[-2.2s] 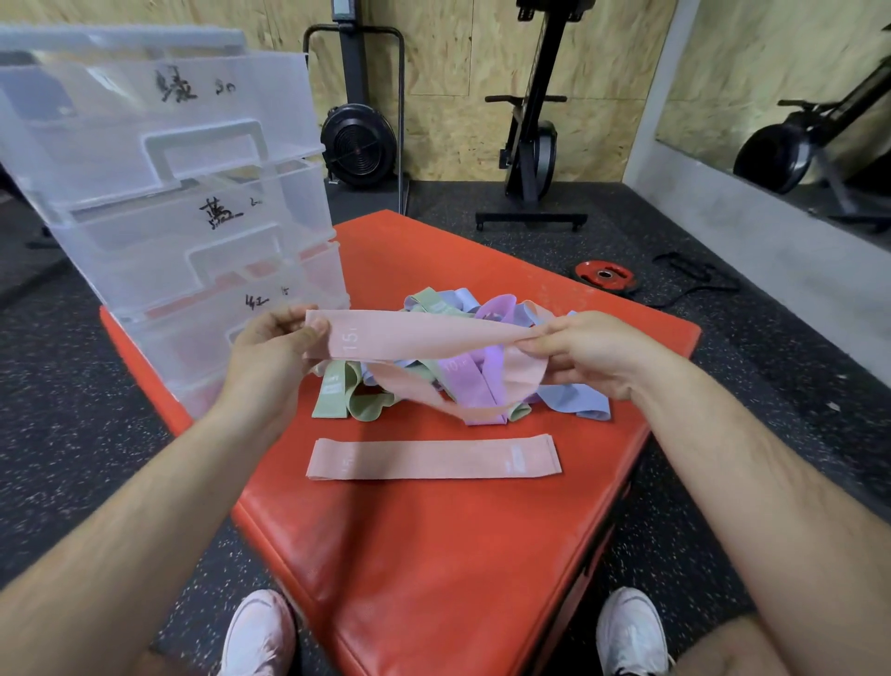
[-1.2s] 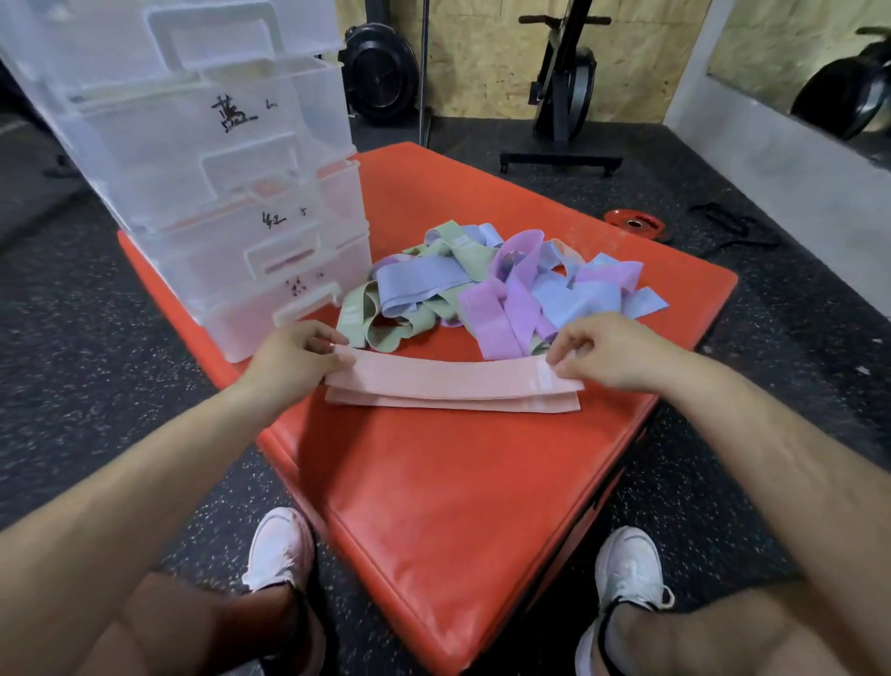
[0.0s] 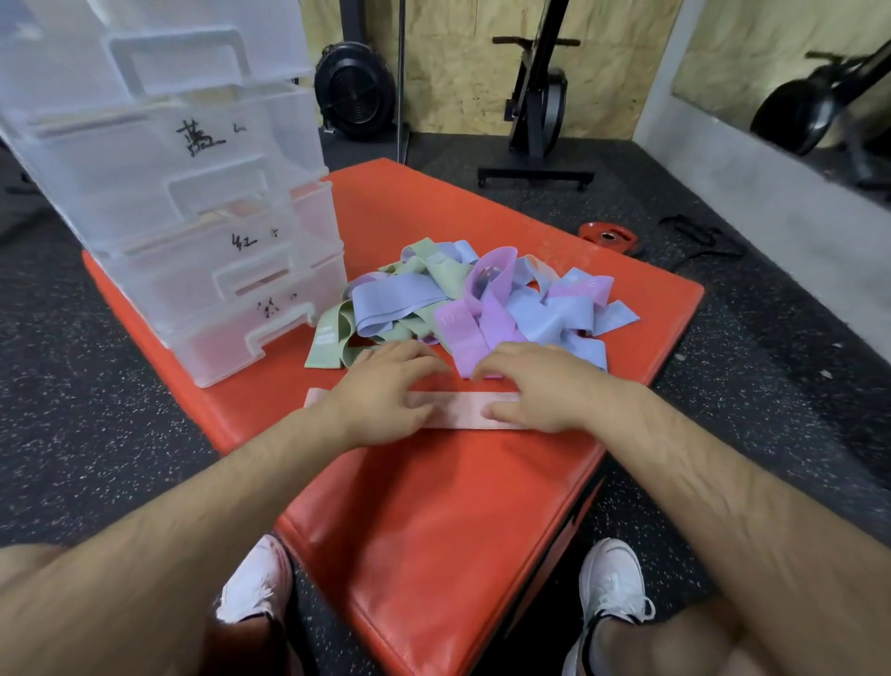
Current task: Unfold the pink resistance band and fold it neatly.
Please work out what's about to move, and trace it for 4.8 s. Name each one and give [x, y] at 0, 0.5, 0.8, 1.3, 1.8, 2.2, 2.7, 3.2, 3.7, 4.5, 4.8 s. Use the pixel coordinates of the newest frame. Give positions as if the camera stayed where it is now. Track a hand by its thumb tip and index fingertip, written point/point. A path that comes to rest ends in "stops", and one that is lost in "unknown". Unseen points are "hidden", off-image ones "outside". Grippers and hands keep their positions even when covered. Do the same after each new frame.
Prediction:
pink resistance band: [542, 269] [552, 241] [557, 225] [566, 201] [550, 57] [445, 256] [437, 266] [416, 277] [420, 278] [429, 358] [425, 405]
left hand: [441, 406]/[449, 372] [551, 281]/[552, 267] [557, 263]/[545, 269] [546, 183]/[541, 205] outside [372, 154]/[398, 141] [394, 214]/[401, 205] [406, 205]/[413, 203] [394, 208]/[400, 203] [306, 345]/[300, 340] [303, 397]/[315, 379]
right hand: [481, 409]/[472, 378] [595, 293]/[582, 264] [599, 289]/[585, 255] [615, 258]/[604, 230] [549, 135]/[588, 65] [492, 239]/[485, 239] [476, 205]/[459, 194] [457, 220]/[458, 187] [409, 254]/[413, 246] [533, 359]/[528, 339] [539, 402]/[525, 378]

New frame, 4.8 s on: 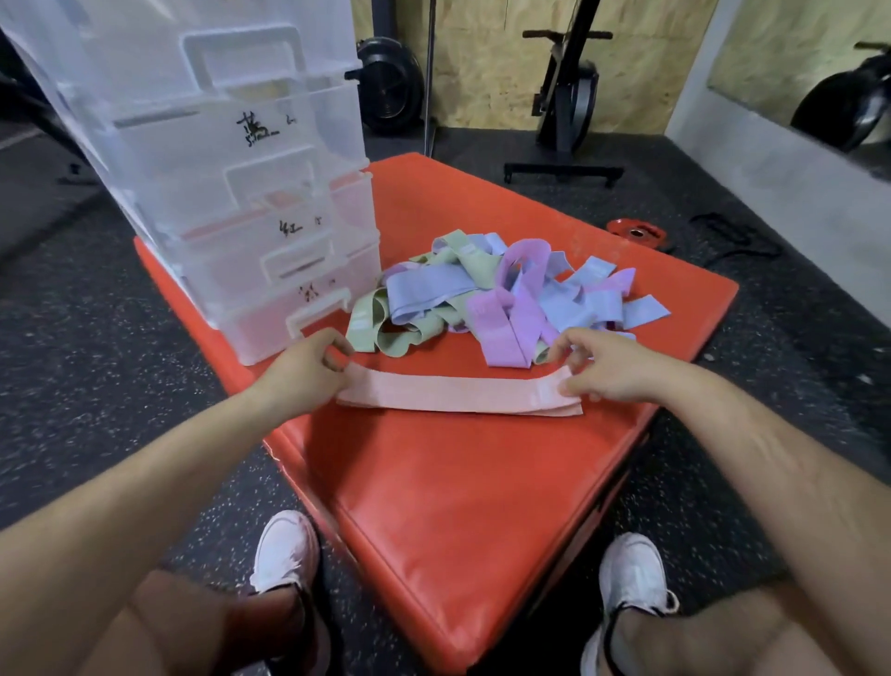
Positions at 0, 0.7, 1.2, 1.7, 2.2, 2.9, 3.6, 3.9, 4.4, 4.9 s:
stack of pink resistance bands: [459, 404] [459, 404] [459, 404] [490, 394] [524, 393] [460, 394] [449, 395] [443, 391] [426, 366] [358, 357]
left hand: [340, 379]/[351, 362] [401, 413]/[411, 382] [438, 424]/[454, 385] [478, 420]/[486, 399] [504, 432]/[516, 406] [409, 408]/[420, 400] [403, 389]/[403, 378] [411, 387]/[396, 384] [426, 383]/[434, 342] [356, 371]/[343, 359]
right hand: [568, 392]/[554, 368] [542, 420]/[524, 380] [562, 378]/[569, 358] [561, 392]/[570, 388] [604, 375]/[604, 368] [476, 367]/[474, 365] [433, 374]/[417, 368] [492, 389]/[502, 387] [458, 363]/[455, 359] [399, 332]/[402, 336]

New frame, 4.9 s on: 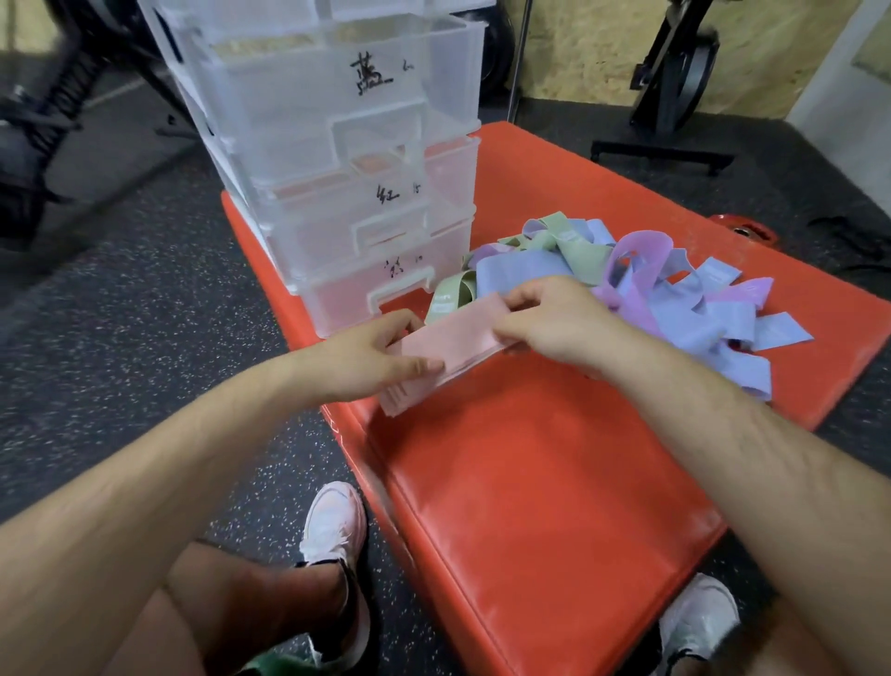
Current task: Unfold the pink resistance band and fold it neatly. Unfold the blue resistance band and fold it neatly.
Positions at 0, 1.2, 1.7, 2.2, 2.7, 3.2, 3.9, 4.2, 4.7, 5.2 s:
blue resistance band: [521, 270] [521, 270] [543, 273] [554, 269] [607, 282] [567, 337] [566, 348] [551, 388] [541, 410] [545, 412]
left hand: [444, 364]/[428, 348] [462, 301]/[465, 274] [513, 286]/[519, 247] [583, 226]/[584, 205] [632, 269]/[637, 162] [547, 304]/[565, 268] [510, 297]/[503, 280] [453, 356]/[444, 341] [444, 391]/[458, 378] [466, 405]/[485, 392]
right hand: [496, 326]/[497, 331] [478, 300]/[473, 290] [593, 315]/[582, 289] [579, 271]/[565, 210] [648, 239]/[642, 253] [607, 295]/[591, 234] [593, 371]/[629, 368] [665, 416]/[677, 412] [664, 435]/[659, 427] [659, 436]/[656, 429]

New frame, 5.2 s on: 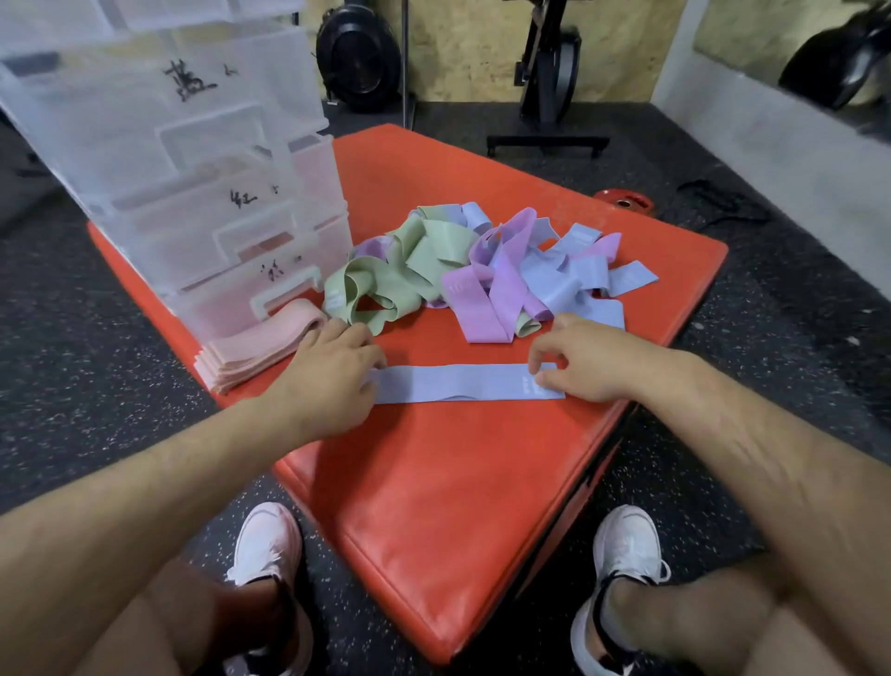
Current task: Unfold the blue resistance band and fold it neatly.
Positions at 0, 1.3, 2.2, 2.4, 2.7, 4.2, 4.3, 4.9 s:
blue resistance band: [564, 289] [564, 255] [451, 259] [454, 267] [445, 254] [447, 380] [448, 380] [465, 379]
left hand: [361, 387]/[378, 372] [553, 247]/[542, 221] [405, 197]/[405, 230] [426, 214]/[415, 229] [388, 199]/[383, 204] [341, 372]/[330, 361] [341, 375]/[334, 370] [407, 397]/[417, 376]
right hand: [535, 380]/[532, 375] [562, 223]/[546, 217] [439, 236]/[458, 250] [422, 247]/[423, 244] [456, 283]/[466, 274] [555, 379]/[546, 368] [554, 379]/[546, 369] [525, 403]/[511, 367]

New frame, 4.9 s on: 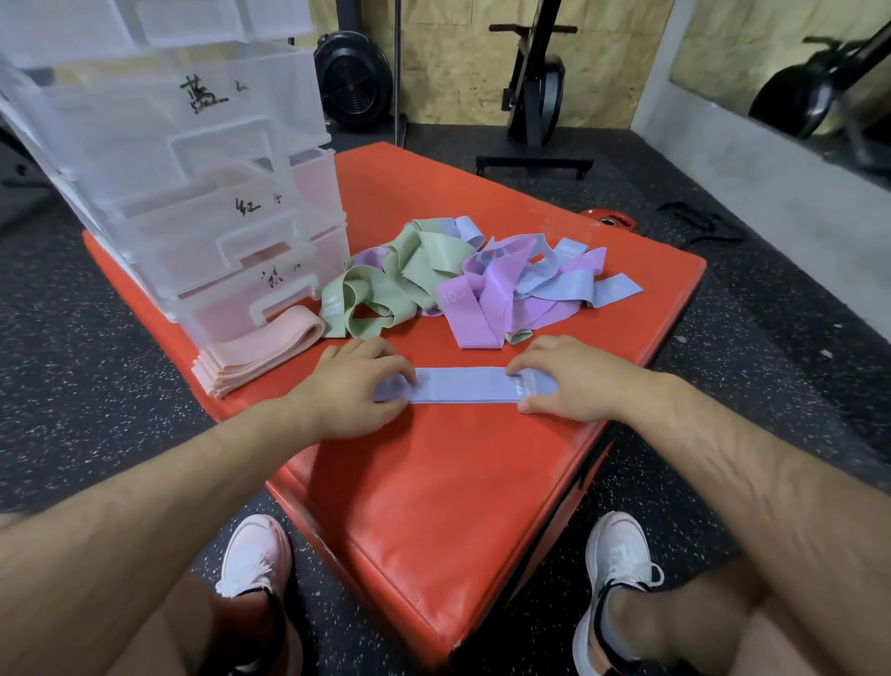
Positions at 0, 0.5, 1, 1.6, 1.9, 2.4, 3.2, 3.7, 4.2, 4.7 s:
blue resistance band: [537, 273] [537, 273] [536, 276] [543, 249] [537, 164] [479, 234] [387, 283] [405, 315] [416, 309] [442, 300]
purple resistance band: [483, 297] [483, 297] [483, 297] [483, 297] [483, 297] [483, 297] [483, 297] [475, 317] [470, 291] [470, 291]
left hand: [404, 400]/[413, 380] [523, 333]/[525, 304] [522, 313]/[519, 294] [504, 287]/[504, 248] [492, 218]/[486, 187] [488, 176]/[471, 126] [367, 220]/[363, 196] [402, 268]/[403, 250] [405, 252]/[409, 224] [378, 250]/[379, 248]
right hand: [518, 406]/[504, 372] [545, 314]/[529, 302] [555, 281]/[539, 269] [553, 242]/[547, 219] [589, 126]/[592, 51] [506, 175]/[498, 112] [428, 236]/[415, 222] [496, 325]/[505, 320] [410, 291]/[408, 283] [446, 322]/[464, 313]

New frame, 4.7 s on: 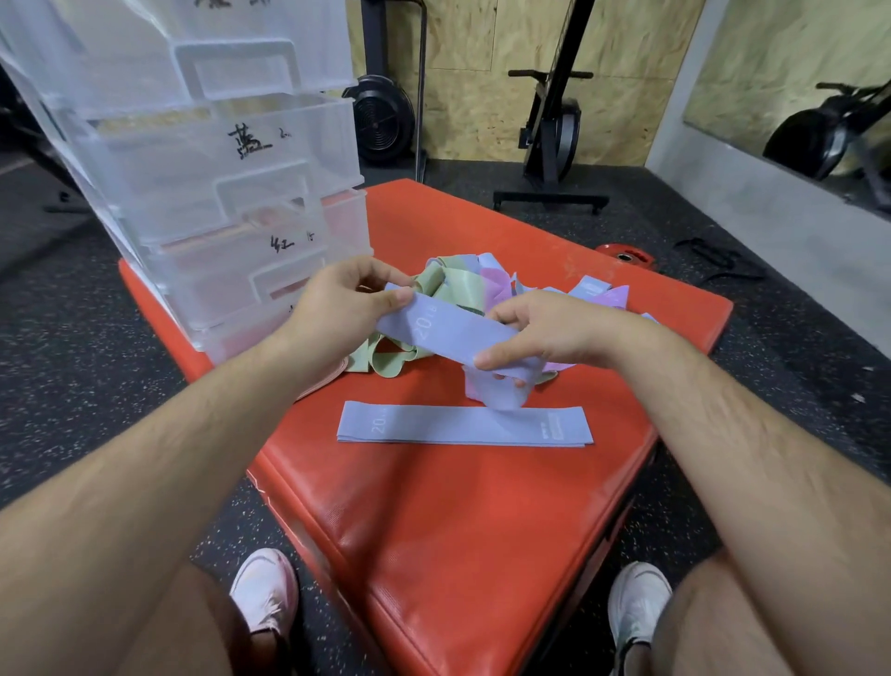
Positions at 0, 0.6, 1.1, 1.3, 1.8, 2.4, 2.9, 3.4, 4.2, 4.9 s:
blue resistance band: [471, 342] [470, 418] [467, 427] [471, 428] [484, 423] [484, 423] [484, 423] [484, 423] [484, 423] hidden
blue resistance band: [602, 327] [602, 327] [602, 327] [602, 327] [602, 327] [556, 311] [563, 310] [576, 330] [501, 385] [482, 438]
left hand: [408, 290]/[410, 288] [367, 393]/[368, 388] [417, 446]/[420, 418] [422, 443]/[424, 422] [516, 388]/[514, 367] [502, 354]/[510, 319] [498, 333]/[499, 322] [537, 293]/[534, 293] [386, 350]/[383, 344] [415, 433]/[413, 407]
right hand: [474, 364]/[492, 354] [570, 421]/[567, 414] [536, 448]/[522, 411] [534, 446]/[519, 414] [560, 368]/[546, 356] [533, 347]/[530, 328] [552, 315]/[573, 314] [536, 335]/[551, 319] [593, 385]/[585, 372] [553, 434]/[538, 405]

